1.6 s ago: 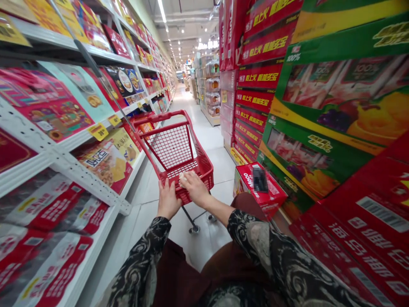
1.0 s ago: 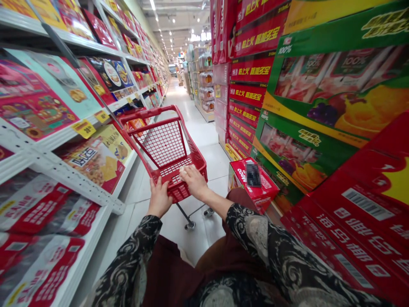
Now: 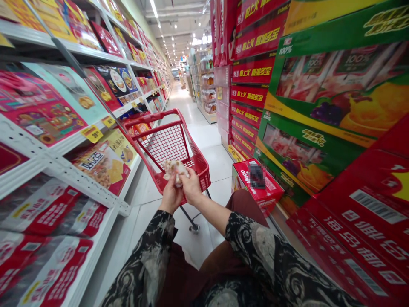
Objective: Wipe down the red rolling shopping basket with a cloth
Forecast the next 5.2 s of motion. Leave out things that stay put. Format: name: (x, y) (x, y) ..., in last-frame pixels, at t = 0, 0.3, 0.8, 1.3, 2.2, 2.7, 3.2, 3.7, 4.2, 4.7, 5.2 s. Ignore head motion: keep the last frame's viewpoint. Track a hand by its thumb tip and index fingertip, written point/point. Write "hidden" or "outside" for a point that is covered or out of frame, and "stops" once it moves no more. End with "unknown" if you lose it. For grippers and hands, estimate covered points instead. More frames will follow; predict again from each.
red rolling shopping basket: (173, 156) (171, 157) (170, 158) (166, 161) (169, 160) (169, 160) (169, 153) (177, 146) (175, 142) (171, 145) (171, 144)
small whitish cloth: (174, 171) (164, 173) (189, 181) (189, 179) (175, 188) (185, 185) (188, 178) (187, 173) (177, 174) (183, 171) (189, 170)
left hand: (176, 172)/(180, 169) (167, 176)/(164, 169) (191, 188)/(190, 182) (192, 187)/(191, 180) (174, 193)/(175, 186) (184, 190)/(185, 184) (190, 183)/(192, 177) (186, 178)/(189, 170) (177, 179)/(180, 170) (182, 177)/(185, 171) (187, 175)/(191, 169)
right hand: (180, 176)/(180, 168) (191, 182)/(187, 175) (201, 185)/(195, 175) (197, 186)/(191, 178) (201, 185)/(194, 176) (202, 186)/(195, 176) (201, 185)/(195, 173) (198, 177)/(192, 168) stops

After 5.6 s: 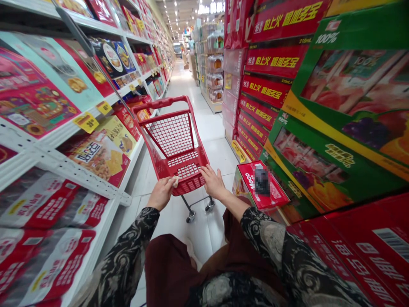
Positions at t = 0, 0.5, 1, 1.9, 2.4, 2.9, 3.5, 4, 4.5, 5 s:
red rolling shopping basket: (175, 148) (178, 147) (173, 152) (172, 160) (173, 160) (172, 158) stops
small whitish cloth: (175, 181) (197, 175) (196, 171) (172, 165) (144, 163) (161, 163) (170, 164) (200, 165) (179, 164) (179, 161)
left hand: (176, 185)/(177, 179) (197, 179)/(200, 172) (194, 179)/(199, 173) (169, 171)/(173, 163) (141, 170)/(145, 161) (159, 170)/(164, 162) (170, 170)/(174, 162) (197, 171)/(202, 163) (178, 168)/(182, 162) (176, 165)/(179, 159)
right hand: (207, 183)/(199, 170) (220, 170)/(215, 157) (210, 178)/(207, 171) (211, 175)/(207, 166) (209, 179)/(204, 167) (210, 180)/(205, 168) (224, 178)/(224, 163) (224, 178)/(223, 162) (224, 177)/(223, 162) (225, 174)/(225, 159)

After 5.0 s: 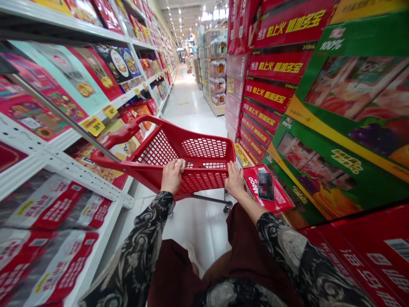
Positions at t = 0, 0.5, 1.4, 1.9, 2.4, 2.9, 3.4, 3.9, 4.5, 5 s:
red rolling shopping basket: (177, 159) (176, 161) (176, 160) (174, 161) (176, 163) (174, 163) (173, 164) (177, 163) (176, 166) (177, 169)
small whitish cloth: (182, 165) (207, 165) (226, 162) (227, 163) (232, 157) (226, 161) (217, 163) (232, 172) (218, 167) (208, 180)
left hand: (179, 169)/(183, 162) (211, 171)/(203, 157) (184, 176)/(180, 164) (183, 179)/(181, 165) (188, 171)/(186, 172) (188, 171)/(186, 172) (190, 170)/(188, 172) (190, 178)/(189, 164) (189, 184)/(188, 167) (187, 196)/(190, 180)
right hand: (228, 178)/(228, 163) (207, 172)/(208, 159) (231, 171)/(224, 162) (232, 174)/(222, 167) (237, 164)/(230, 157) (232, 169)/(223, 160) (223, 171)/(213, 163) (231, 181)/(228, 171) (223, 178)/(217, 169) (215, 185)/(207, 180)

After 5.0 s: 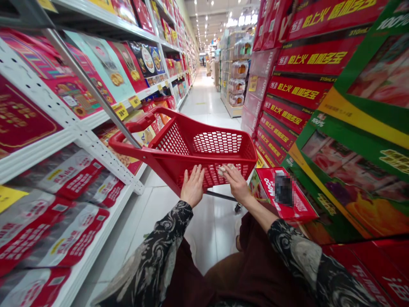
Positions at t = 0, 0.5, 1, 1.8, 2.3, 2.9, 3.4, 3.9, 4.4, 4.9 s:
small whitish cloth: (222, 171) (214, 182) (201, 175) (195, 183) (185, 176) (172, 173) (136, 153) (157, 170) (196, 179) (205, 172)
left hand: (199, 184)/(204, 169) (192, 194)/(196, 177) (189, 195)/(190, 177) (178, 194)/(178, 176) (171, 194)/(170, 176) (161, 196)/(158, 178) (153, 196)/(148, 179) (159, 194)/(154, 176) (175, 192)/(173, 173) (194, 186)/(194, 168)
right hand: (230, 177)/(221, 170) (218, 189)/(211, 186) (206, 184)/(198, 181) (199, 189)/(191, 187) (189, 185)/(182, 182) (175, 181)/(169, 180) (139, 165)/(131, 163) (164, 178)/(156, 174) (195, 187)/(191, 184) (208, 181)/(200, 178)

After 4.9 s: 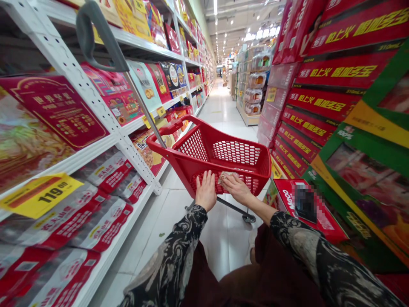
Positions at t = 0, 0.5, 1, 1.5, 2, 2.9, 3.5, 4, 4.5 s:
small whitish cloth: (223, 178) (236, 176) (248, 172) (253, 175) (234, 164) (257, 165) (246, 159) (241, 160) (241, 158)
left hand: (213, 191)/(214, 174) (225, 192)/(228, 175) (230, 193)/(235, 177) (213, 173)/(211, 160) (221, 174)/(221, 160) (224, 175)/(227, 163) (248, 159)/(245, 155) (242, 158)/(237, 152) (244, 164)/(241, 154)
right hand: (227, 187)/(219, 184) (241, 185)/(232, 180) (253, 182)/(245, 175) (260, 182)/(253, 171) (239, 169)/(234, 161) (262, 175)/(255, 163) (250, 161)/(252, 159) (247, 161)/(243, 161) (239, 159)/(236, 160)

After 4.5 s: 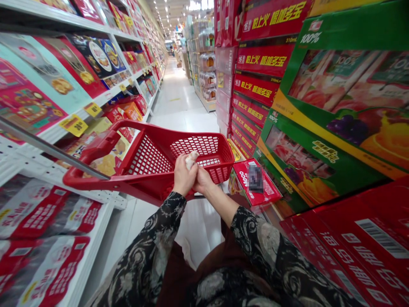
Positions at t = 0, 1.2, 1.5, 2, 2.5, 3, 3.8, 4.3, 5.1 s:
small whitish cloth: (191, 159) (179, 167) (170, 167) (149, 167) (144, 166) (169, 165) (183, 164) (199, 164) (213, 163)
left hand: (194, 164)/(190, 155) (177, 169)/(176, 164) (168, 170)/(171, 167) (149, 171)/(150, 164) (141, 170)/(141, 161) (165, 171)/(167, 162) (184, 175)/(181, 158) (176, 180)/(173, 166) (178, 180)/(173, 166)
right hand: (189, 161)/(188, 162) (205, 175)/(199, 165) (207, 176)/(199, 166) (206, 176)/(198, 166) (206, 176)/(198, 166) (206, 176)/(198, 166) (183, 174)/(181, 163) (204, 171)/(200, 162) (213, 168)/(213, 159)

